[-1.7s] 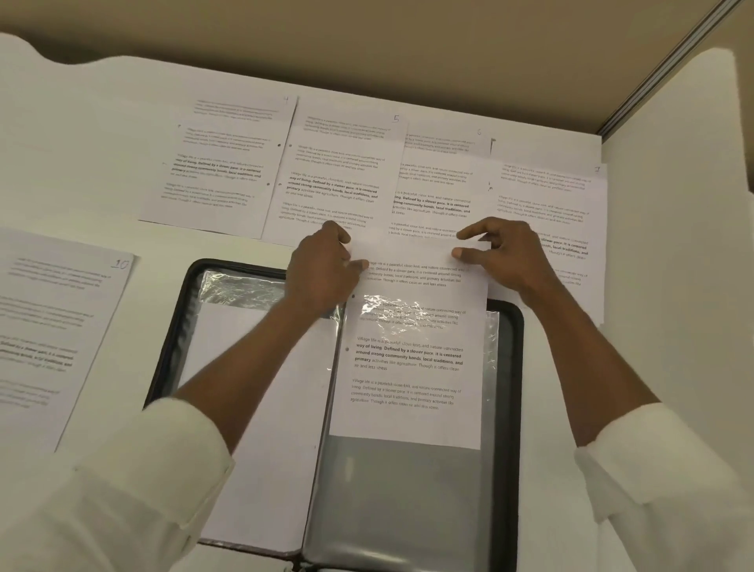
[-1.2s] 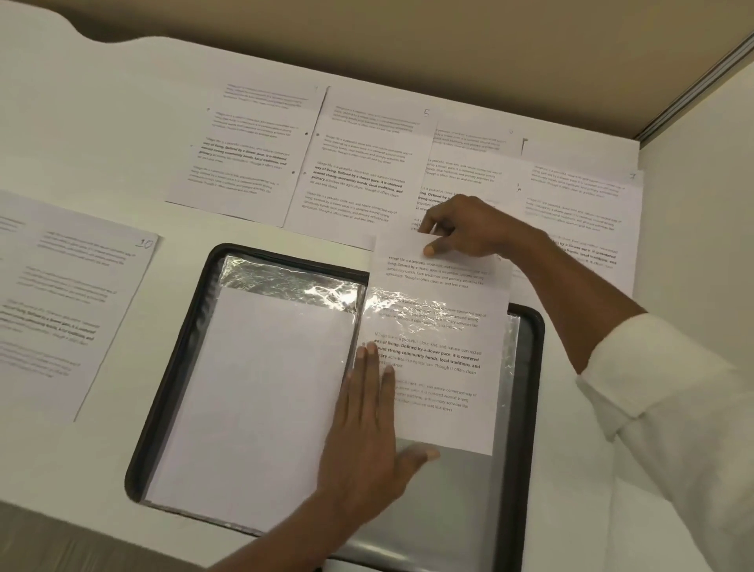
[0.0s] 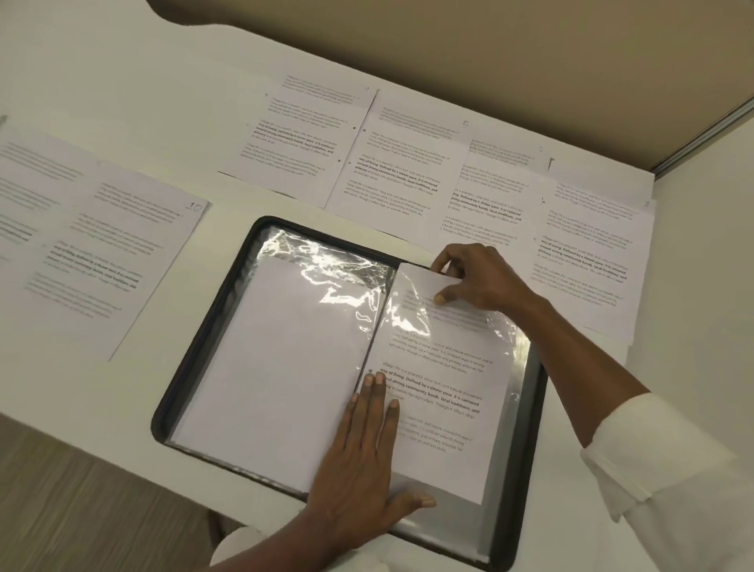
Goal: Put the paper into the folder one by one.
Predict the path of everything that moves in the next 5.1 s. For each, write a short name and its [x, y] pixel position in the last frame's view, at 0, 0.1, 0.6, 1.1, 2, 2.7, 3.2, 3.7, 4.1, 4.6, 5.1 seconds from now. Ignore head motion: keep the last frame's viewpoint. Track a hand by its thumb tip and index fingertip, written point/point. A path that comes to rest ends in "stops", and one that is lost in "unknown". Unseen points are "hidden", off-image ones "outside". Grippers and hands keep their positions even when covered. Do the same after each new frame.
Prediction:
printed paper sheet marked 3: [438, 380] [440, 387] [434, 395] [433, 412] [433, 415] [374, 387] [292, 354] [297, 371] stops
clear plastic sleeve: [430, 407] [430, 407] [430, 407] [430, 407] [437, 408] [379, 378] [294, 341] [301, 359] stops
left hand: [436, 492]/[392, 393] [428, 501]/[383, 402] [409, 521]/[370, 425] [408, 520]/[371, 426] [411, 522]/[375, 428] [418, 463]/[370, 415] [223, 384]/[214, 380] [177, 310]/[156, 332] [219, 155]/[203, 170] [270, 126]/[239, 123] [254, 139]/[249, 133]
right hand: [434, 305]/[437, 275] [435, 302]/[438, 281] [426, 316]/[434, 299] [428, 326]/[425, 304] [479, 339]/[520, 302] outside/[361, 449] [216, 555]/[226, 430] [248, 379]/[263, 359] [306, 208]/[320, 207] [319, 153]/[355, 151] [328, 167]/[340, 157]

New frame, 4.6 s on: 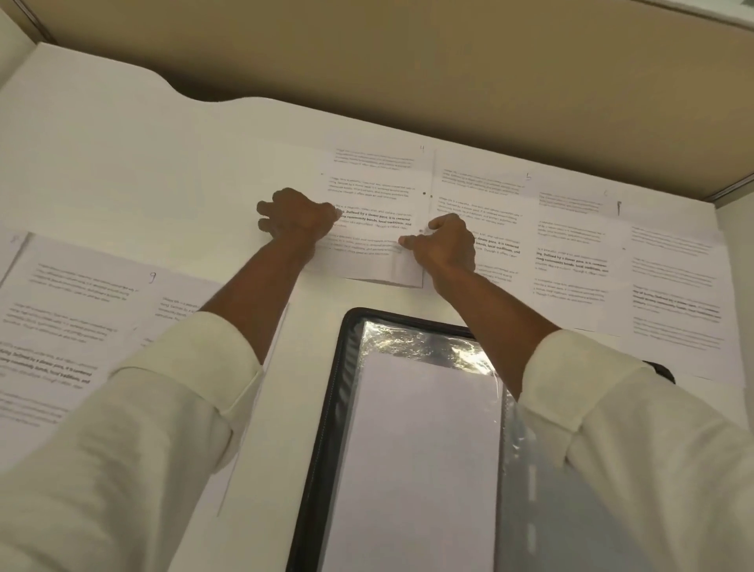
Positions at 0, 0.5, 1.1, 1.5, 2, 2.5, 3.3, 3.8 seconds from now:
printed paper sheet marked 4: [370, 209] [368, 202] [386, 290] [470, 476] [533, 533] [609, 541] [629, 304] [658, 262]
left hand: [339, 211]/[299, 208] [323, 226]/[316, 220] [329, 317]/[332, 313] [437, 480]/[435, 469] [503, 532]/[493, 509] [578, 548]/[565, 522] [633, 463]/[588, 450] [676, 424]/[573, 392]
right hand: [399, 234]/[432, 225] [407, 245]/[419, 234] [446, 359]/[452, 354] [542, 546]/[545, 543] [621, 557]/[619, 519] [656, 483]/[652, 449] [687, 270]/[698, 254] [726, 237]/[722, 222]

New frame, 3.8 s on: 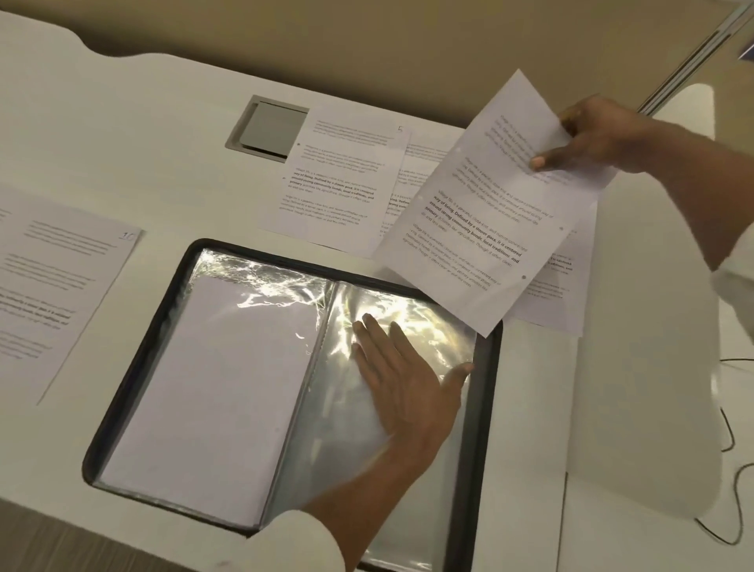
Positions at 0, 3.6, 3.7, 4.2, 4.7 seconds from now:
printed paper sheet marked 4: [495, 206] hidden hidden [412, 234] [399, 225]

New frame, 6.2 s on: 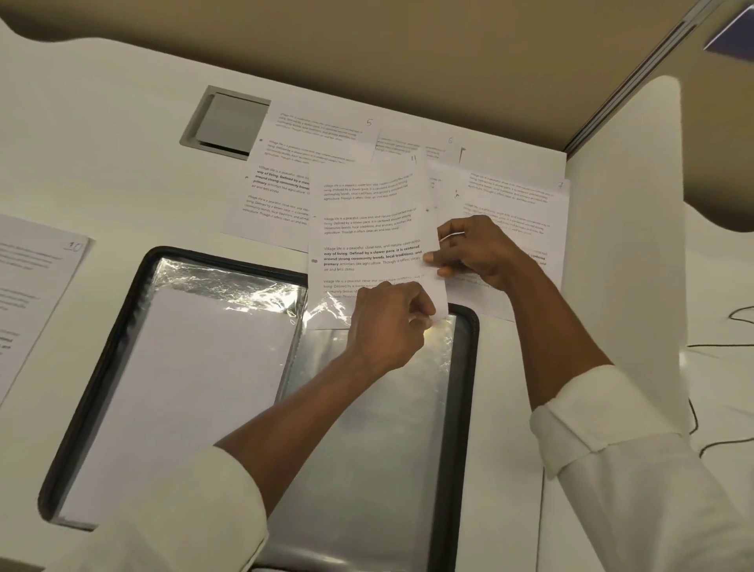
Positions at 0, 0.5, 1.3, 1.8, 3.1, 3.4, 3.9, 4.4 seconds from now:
printed paper sheet marked 4: [372, 242] [385, 247] [383, 267] [376, 300] [371, 334] [376, 335] [370, 352] [362, 399]
left hand: [425, 319]/[428, 311] [436, 319]/[439, 310] [337, 236]/[317, 227] [325, 272]/[316, 257] [322, 275]/[302, 252] [361, 384]/[319, 332] [357, 466]/[303, 389] [356, 470]/[306, 396]
right hand: [427, 263]/[432, 250] [433, 291]/[438, 278] [430, 307]/[428, 281] [426, 297]/[436, 294] [409, 241]/[410, 214] [390, 246]/[377, 233] [376, 265]/[362, 251] [354, 322]/[357, 291]

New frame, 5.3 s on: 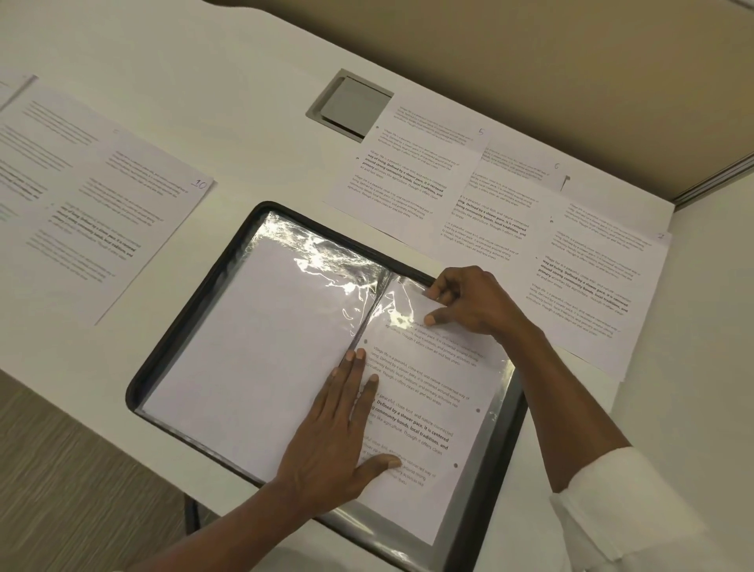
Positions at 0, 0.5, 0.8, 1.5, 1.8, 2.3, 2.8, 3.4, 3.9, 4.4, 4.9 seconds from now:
printed paper sheet marked 4: [406, 413] [406, 430] [404, 435] [402, 439] [405, 441] [403, 439] [337, 420] [261, 353] stops
clear plastic sleeve: [406, 413] [406, 413] [406, 413] [409, 424] [412, 425] [410, 426] [343, 404] [269, 341] stops
left hand: [400, 451]/[371, 370] [404, 453]/[374, 371] [404, 453]/[374, 371] [403, 456]/[374, 372] [402, 455]/[373, 371] [405, 435]/[380, 385] [362, 409]/[355, 408] [238, 319]/[206, 301] [236, 284]/[209, 274] [348, 170]/[324, 183] [392, 161]/[365, 155]
right hand: [423, 325]/[431, 300] [419, 330]/[424, 309] [421, 330]/[420, 308] [442, 345]/[470, 312] [475, 351]/[501, 341] [448, 421]/[472, 402] [341, 468]/[356, 400] [257, 433]/[292, 376] [299, 387]/[303, 368] [432, 233]/[444, 229] [441, 206]/[464, 212]

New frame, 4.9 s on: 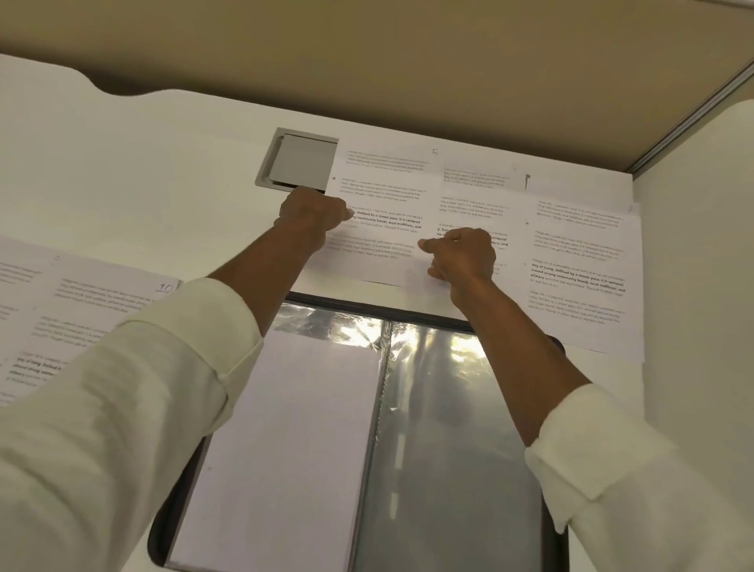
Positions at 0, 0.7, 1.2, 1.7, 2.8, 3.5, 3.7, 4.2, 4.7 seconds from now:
printed paper sheet marked 5: [379, 212] [376, 204] [383, 265] [433, 413] [565, 323] [552, 212] [550, 224] [551, 224] [545, 206]
left hand: [356, 210]/[327, 211] [345, 227]/[328, 222] [346, 301]/[332, 287] [390, 409]/[382, 386] [480, 438]/[456, 430] [536, 409]/[481, 377] [524, 425]/[503, 407] [520, 393]/[497, 414] [506, 398]/[494, 415]
right hand: [418, 243]/[442, 241] [420, 247]/[438, 245] [435, 321]/[448, 303] [500, 442]/[509, 421] [609, 335]/[625, 316] [589, 239]/[611, 218] [578, 251]/[610, 238] [579, 233]/[592, 214] [577, 199]/[585, 178]

